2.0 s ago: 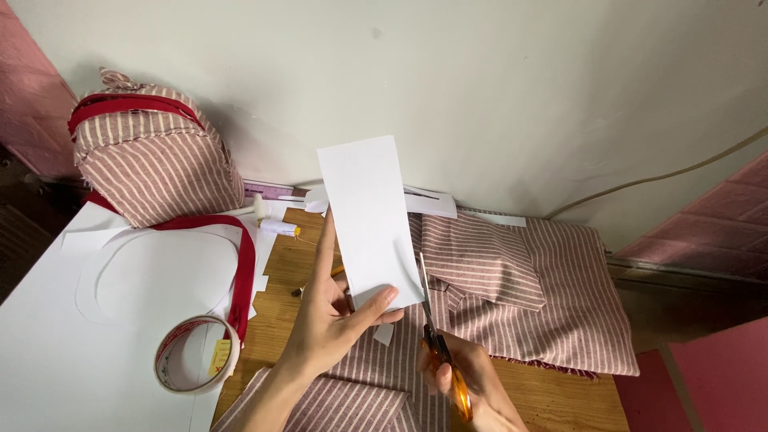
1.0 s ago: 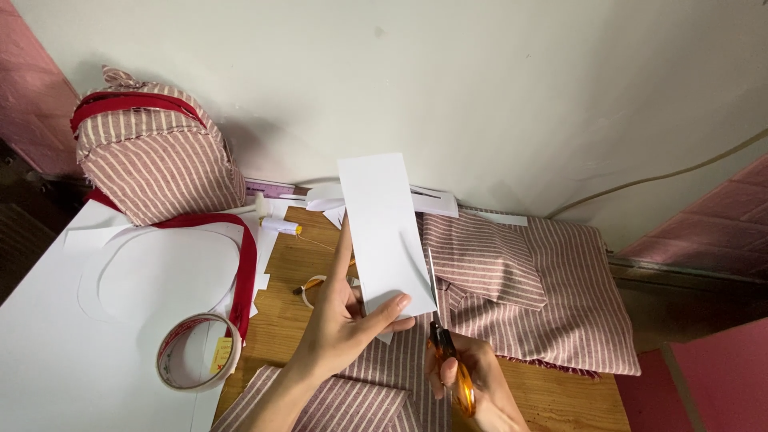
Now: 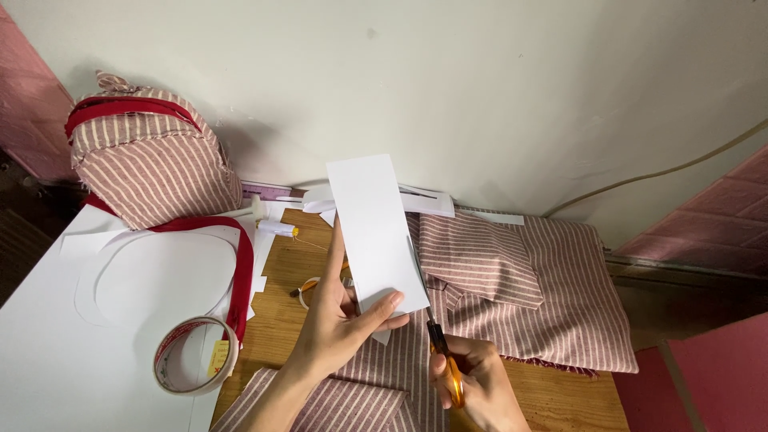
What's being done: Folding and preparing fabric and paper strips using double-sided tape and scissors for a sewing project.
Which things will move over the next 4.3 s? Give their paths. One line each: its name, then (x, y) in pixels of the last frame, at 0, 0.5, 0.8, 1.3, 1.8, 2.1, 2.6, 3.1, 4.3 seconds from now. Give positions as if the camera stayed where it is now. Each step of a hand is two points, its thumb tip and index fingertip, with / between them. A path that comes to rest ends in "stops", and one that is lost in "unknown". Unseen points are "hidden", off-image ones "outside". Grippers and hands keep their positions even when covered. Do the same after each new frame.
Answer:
white paper rectangle: (378, 238) (396, 249) (404, 255) (399, 250) (396, 247) (394, 247) (417, 264) (414, 263) (442, 291)
orange-handled scissors: (436, 331) (445, 327) (456, 333) (448, 333) (441, 328) (440, 326) (461, 323) (456, 320) (473, 310)
left hand: (397, 304)/(337, 219) (407, 317)/(356, 229) (414, 322)/(364, 229) (408, 319)/(358, 229) (407, 312)/(355, 225) (406, 313)/(354, 226) (422, 332)/(374, 240) (422, 333)/(378, 242) (445, 356)/(405, 262)
right hand: (429, 357)/(434, 385) (443, 354)/(443, 383) (468, 358)/(442, 386) (457, 359)/(436, 386) (440, 349)/(434, 386) (434, 352)/(434, 381) (454, 346)/(444, 380) (451, 341)/(444, 372) (466, 326)/(459, 356)

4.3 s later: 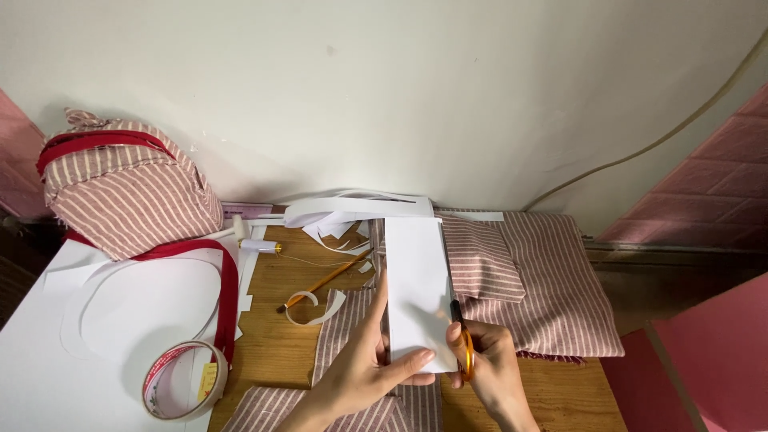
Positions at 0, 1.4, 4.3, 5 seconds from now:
white paper rectangle: (420, 294) (442, 316) hidden hidden
orange-handled scissors: (456, 310) (476, 300) outside outside
curled white paper strip: (313, 310) (313, 310) (313, 310) (322, 209)
left hand: (426, 358)/(384, 270) (443, 375)/(403, 286) unknown
right hand: (450, 327)/(446, 357) (468, 311)/(478, 354) (409, 310)/(404, 310) (332, 225)/(325, 226)

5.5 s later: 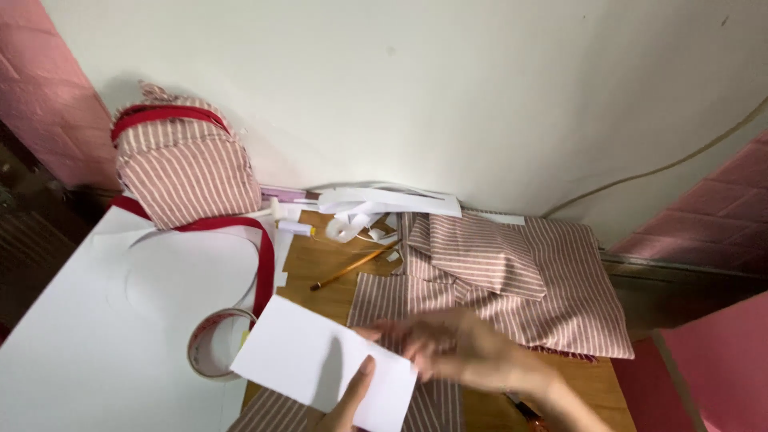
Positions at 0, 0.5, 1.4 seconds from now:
white paper rectangle: (326, 364) (421, 382) (412, 391)
left hand: (377, 367)/(379, 338) (344, 355)/(363, 336) (350, 394)/(347, 364)
right hand: (417, 357)/(395, 339) (499, 377)/(488, 364) (490, 382)/(492, 355)

